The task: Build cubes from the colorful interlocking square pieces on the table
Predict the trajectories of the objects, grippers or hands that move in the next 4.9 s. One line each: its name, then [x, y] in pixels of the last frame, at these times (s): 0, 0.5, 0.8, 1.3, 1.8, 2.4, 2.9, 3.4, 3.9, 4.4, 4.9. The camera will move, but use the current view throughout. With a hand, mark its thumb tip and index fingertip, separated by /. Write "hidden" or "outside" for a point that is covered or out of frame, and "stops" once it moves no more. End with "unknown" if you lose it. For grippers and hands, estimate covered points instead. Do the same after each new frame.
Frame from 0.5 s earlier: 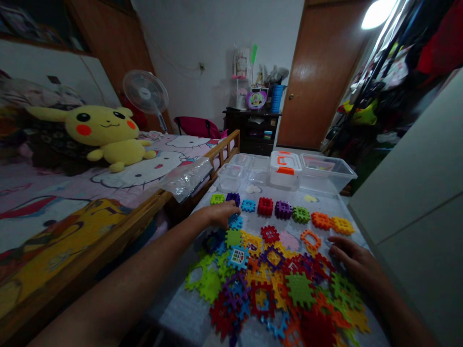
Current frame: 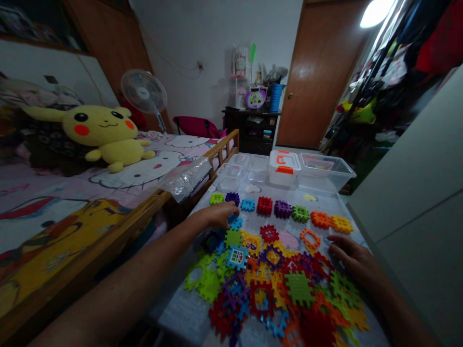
light blue square frame piece: [235, 222] [236, 223] [236, 223] [244, 208] [251, 202] stops
light blue piece with white window: [237, 257] [237, 257] [237, 257] [237, 257] [237, 257] [237, 257] [237, 257] [237, 257] [237, 251] [236, 251] [235, 242]
left hand: [226, 228]/[238, 219] [226, 229]/[237, 220] [227, 231]/[237, 220] [239, 215]/[245, 203] [247, 210]/[249, 200] [245, 211]/[254, 195] [211, 238]/[219, 227] outside/[236, 266] [239, 298]/[236, 247] [245, 339]/[238, 259] [235, 280]/[222, 240]

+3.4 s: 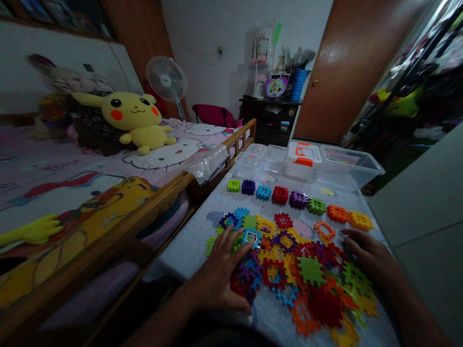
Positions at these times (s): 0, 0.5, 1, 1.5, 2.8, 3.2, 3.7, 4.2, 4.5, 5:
light blue piece with white window: [251, 238] [253, 230] [253, 230] [252, 222] [253, 221] [255, 222] [254, 221] [253, 218] [253, 220] [255, 222]
left hand: [246, 313]/[251, 244] [253, 270]/[251, 228] [257, 303]/[254, 237] [250, 255]/[240, 220] [246, 211]/[251, 212] [257, 211]/[263, 215] [247, 231]/[261, 215] [242, 222]/[261, 215] [242, 221]/[263, 220] [246, 221]/[262, 222]

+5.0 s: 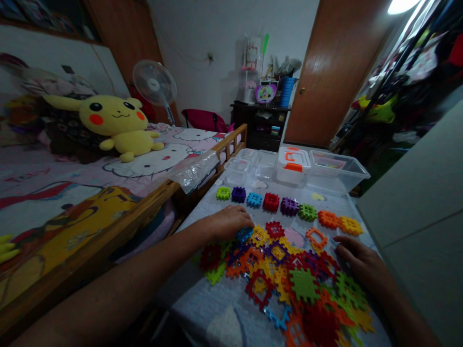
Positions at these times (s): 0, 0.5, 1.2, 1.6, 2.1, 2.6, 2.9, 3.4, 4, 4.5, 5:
light blue piece with white window: [245, 233] [244, 234] [255, 197] stops
solid green square piece: hidden hidden [241, 228] [241, 228] [241, 228] [241, 228] [243, 228] [262, 233] [274, 245] [274, 245] [271, 243]
solid green square piece: [303, 285] [303, 285] [303, 285] [303, 285] [303, 285] [303, 285] [303, 285] [303, 285] [303, 285] [298, 278] [273, 242]
left hand: [236, 232]/[252, 232] [238, 230]/[253, 233] [247, 205]/[255, 195] [250, 203]/[257, 196] [250, 206]/[262, 189] [233, 233]/[243, 221] [234, 234]/[247, 221] [258, 244]/[264, 224] [233, 217]/[232, 211] [228, 216]/[230, 211] [220, 211]/[224, 206]
right hand: [337, 246]/[333, 242] [338, 247]/[334, 242] [338, 247]/[333, 242] [338, 247]/[333, 242] [338, 247]/[333, 242] [337, 247]/[332, 242] [337, 246]/[332, 242] [336, 246]/[331, 242] [324, 272]/[315, 247] [301, 291]/[291, 266] [268, 256]/[271, 235]

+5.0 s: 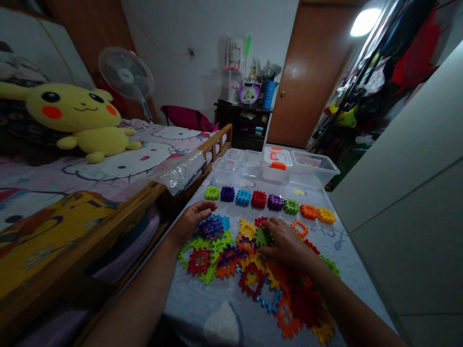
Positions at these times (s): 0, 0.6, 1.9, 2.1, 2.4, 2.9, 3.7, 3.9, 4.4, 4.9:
solid green square piece: [263, 236] [264, 237] [293, 204] stops
green cut-out square piece: [329, 269] [329, 269] [329, 269] [329, 269] [328, 267] [335, 243] stops
right hand: [260, 250]/[261, 230] [261, 250]/[260, 234] [307, 214]/[304, 201] [325, 248]/[321, 241] [329, 274]/[325, 261] [333, 238]/[335, 237] [332, 284]/[329, 269] [333, 282]/[331, 273] [325, 266]/[324, 270] [329, 305]/[316, 252]

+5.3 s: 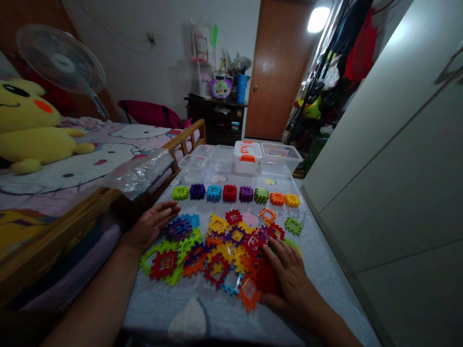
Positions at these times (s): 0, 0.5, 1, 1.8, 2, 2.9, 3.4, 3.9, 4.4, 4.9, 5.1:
solid red square piece: [266, 278] [249, 252] [252, 258] [252, 258] [252, 258] [252, 262] [261, 241] [263, 222] stops
red square frame piece: [217, 269] [210, 278] stops
red piece with white window: [253, 241] [247, 228] stops
right hand: [261, 300]/[261, 249] [244, 269]/[247, 231] [250, 231]/[247, 227] [262, 218]/[262, 218] [263, 220]/[263, 223] [256, 276]/[252, 253] [263, 250]/[259, 230] [260, 228]/[261, 219] stops

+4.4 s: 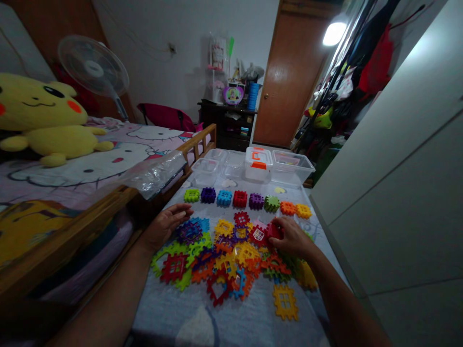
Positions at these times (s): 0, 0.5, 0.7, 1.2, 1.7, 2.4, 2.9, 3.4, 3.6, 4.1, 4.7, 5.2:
solid red square piece: [275, 232] [274, 232] [274, 231] [241, 194] stops
right hand: [273, 239]/[272, 228] [272, 239]/[273, 229] [272, 236]/[272, 227] [242, 201]/[243, 190] [244, 201]/[245, 187] [259, 240]/[257, 229] [267, 228]/[266, 237] [269, 231]/[265, 226] [266, 245]/[269, 236] [276, 227]/[276, 226] [275, 246]/[274, 229] [255, 245]/[257, 230]

